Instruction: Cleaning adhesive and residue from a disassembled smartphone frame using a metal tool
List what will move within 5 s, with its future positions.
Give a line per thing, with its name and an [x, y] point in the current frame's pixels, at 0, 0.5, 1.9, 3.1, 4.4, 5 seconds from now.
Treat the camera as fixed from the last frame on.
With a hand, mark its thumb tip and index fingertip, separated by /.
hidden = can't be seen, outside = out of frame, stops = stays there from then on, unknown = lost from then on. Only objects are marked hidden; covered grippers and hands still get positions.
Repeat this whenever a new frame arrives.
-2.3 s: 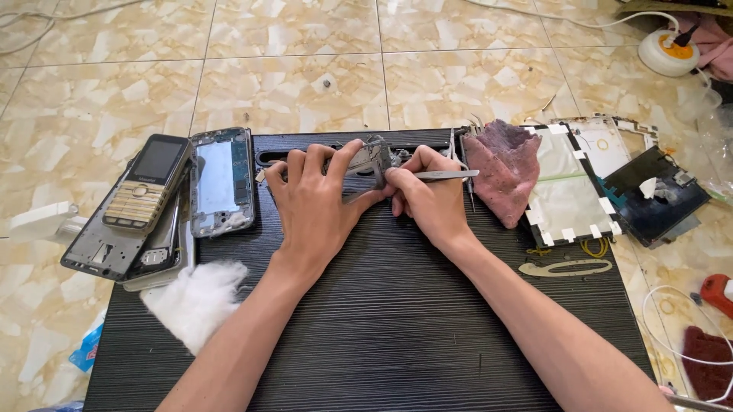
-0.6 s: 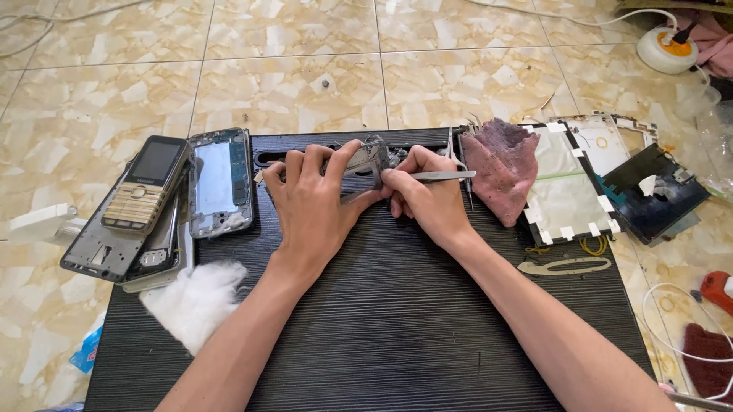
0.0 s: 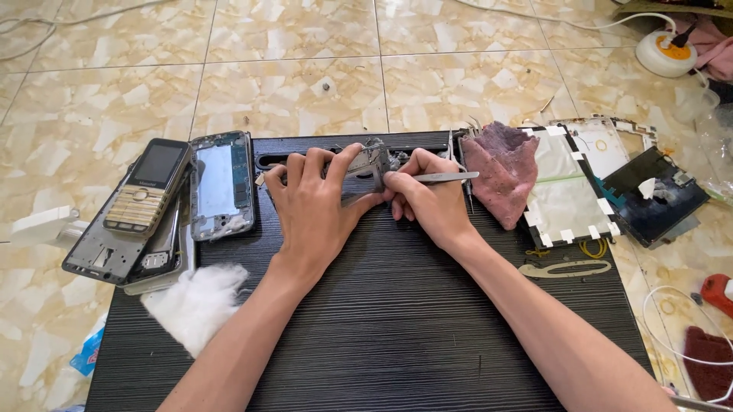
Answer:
metal tweezers: [433, 179] [434, 177] [439, 170] [439, 171] [439, 180] [432, 197]
gray smartphone midframe: [336, 175] [335, 174] [337, 172] [337, 174] [333, 192] [332, 191]
left hand: [377, 192]/[357, 149] [375, 192]/[356, 149] [374, 192]/[357, 149] [376, 191]/[357, 146] [388, 213]/[357, 168] [392, 218]/[358, 170]
right hand: [386, 176]/[393, 186] [387, 173]/[394, 185] [394, 166]/[401, 180] [395, 171]/[400, 179] [400, 184]/[397, 170] [398, 206]/[399, 198]

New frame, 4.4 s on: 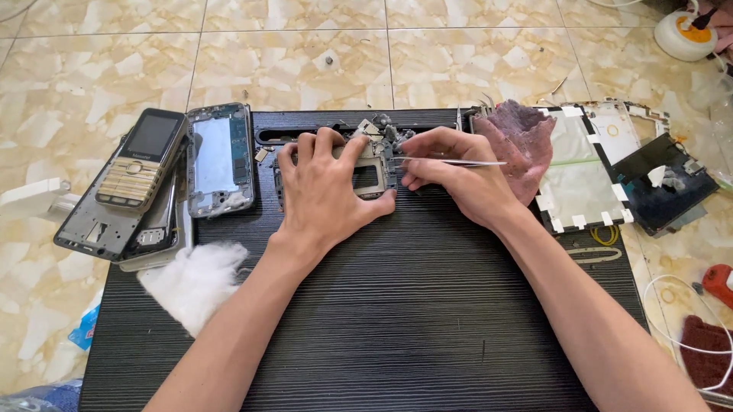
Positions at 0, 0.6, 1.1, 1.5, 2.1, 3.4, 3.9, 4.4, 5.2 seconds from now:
metal tweezers: [450, 161] [442, 179] [445, 168] stops
right hand: [408, 164]/[406, 150] [405, 188]/[407, 179] [404, 182]/[415, 170] stops

